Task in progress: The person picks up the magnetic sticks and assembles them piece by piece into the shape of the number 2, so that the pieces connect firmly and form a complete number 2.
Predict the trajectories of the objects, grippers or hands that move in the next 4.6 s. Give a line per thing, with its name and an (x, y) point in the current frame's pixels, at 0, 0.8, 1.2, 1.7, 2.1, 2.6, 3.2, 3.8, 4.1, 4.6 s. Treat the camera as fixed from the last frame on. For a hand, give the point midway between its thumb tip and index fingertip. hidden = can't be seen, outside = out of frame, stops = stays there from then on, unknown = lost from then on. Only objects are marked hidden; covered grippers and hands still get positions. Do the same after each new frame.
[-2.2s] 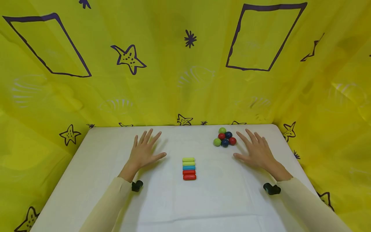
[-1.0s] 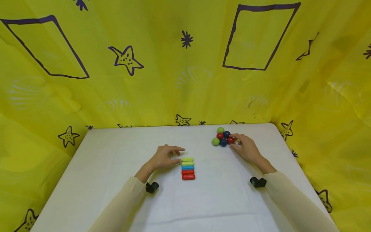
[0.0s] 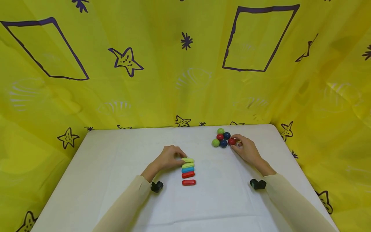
yellow-green magnetic stick: (188, 160) (187, 160) (187, 159) (189, 156) (195, 154) (204, 155) (212, 156) (213, 156) (217, 156) (218, 156)
red magnetic ball: (231, 142) (233, 141) (234, 144) (230, 150) (225, 153) (221, 155) (222, 155) (222, 155) (226, 155) (228, 155)
left hand: (188, 161) (188, 160) (188, 160) (190, 158) (196, 156) (205, 156) (213, 156) (214, 156) (216, 152) (217, 143)
right hand: (234, 143) (236, 142) (237, 145) (233, 151) (227, 155) (224, 157) (224, 157) (225, 157) (228, 157) (231, 157)

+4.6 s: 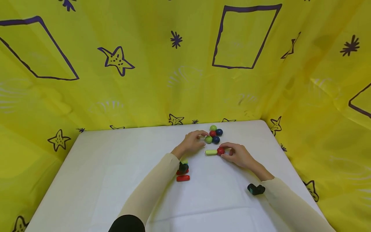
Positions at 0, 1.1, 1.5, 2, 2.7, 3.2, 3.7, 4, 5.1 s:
yellow-green magnetic stick: (211, 152) (211, 152) (211, 152) (209, 150) (208, 150) (196, 151) (189, 144) (189, 140) (189, 137)
red magnetic ball: (221, 151) (221, 151) (220, 150) (219, 149) (218, 150) (206, 150) (198, 142) (197, 138) (197, 136)
green magnetic ball: (209, 139) (207, 142) (198, 145) (197, 150) (199, 150) (188, 151) (180, 144) (180, 140) (180, 137)
left hand: (210, 140) (211, 142) (202, 146) (201, 151) (204, 152) (191, 152) (183, 144) (183, 140) (184, 138)
right hand: (223, 152) (224, 152) (223, 152) (222, 151) (221, 151) (209, 151) (201, 142) (200, 138) (202, 136)

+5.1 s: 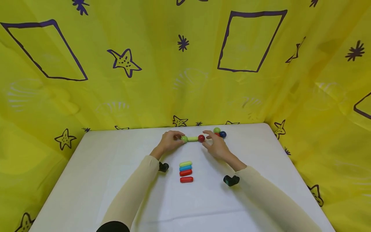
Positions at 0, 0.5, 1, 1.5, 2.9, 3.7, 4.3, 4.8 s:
yellow-green magnetic stick: (185, 164) (185, 164) (185, 164) (185, 164) (188, 159) (194, 153) (204, 151) (204, 147)
right hand: (206, 138) (206, 142) (197, 149) (187, 161) (190, 161) (197, 153) (206, 151) (206, 146)

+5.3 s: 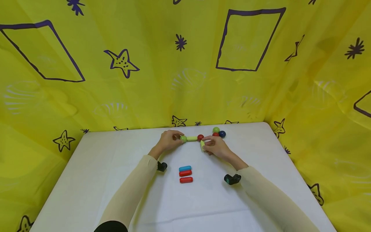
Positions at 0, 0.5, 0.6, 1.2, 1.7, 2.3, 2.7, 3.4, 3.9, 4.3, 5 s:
right hand: (205, 145) (204, 144) (204, 144) (203, 143) (203, 143) (208, 140) (216, 139) (226, 134) stops

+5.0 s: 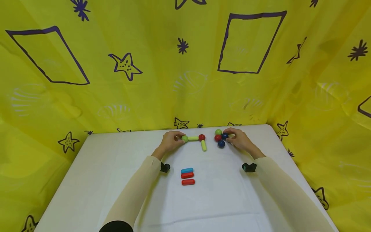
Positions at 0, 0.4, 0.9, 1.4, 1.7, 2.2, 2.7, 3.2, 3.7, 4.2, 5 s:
dark blue magnetic ball: (225, 136) (228, 137) (229, 138) (220, 146) (215, 149) (209, 153) stops
left hand: (187, 139) (188, 139) (188, 139) (188, 139) (188, 139) (188, 139) (188, 139) (188, 139) (195, 136) (206, 144) (208, 148)
right hand: (228, 136) (230, 138) (232, 140) (223, 147) (218, 151) (212, 155) stops

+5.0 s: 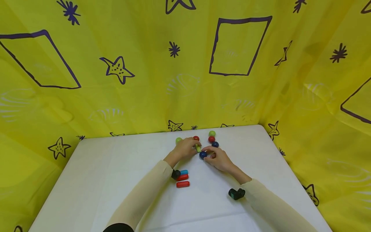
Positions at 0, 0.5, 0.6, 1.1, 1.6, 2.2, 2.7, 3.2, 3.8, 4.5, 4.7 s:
left hand: (202, 149) (202, 149) (202, 148) (202, 148) (202, 148) (200, 147) (190, 153) (185, 162) (185, 170) stops

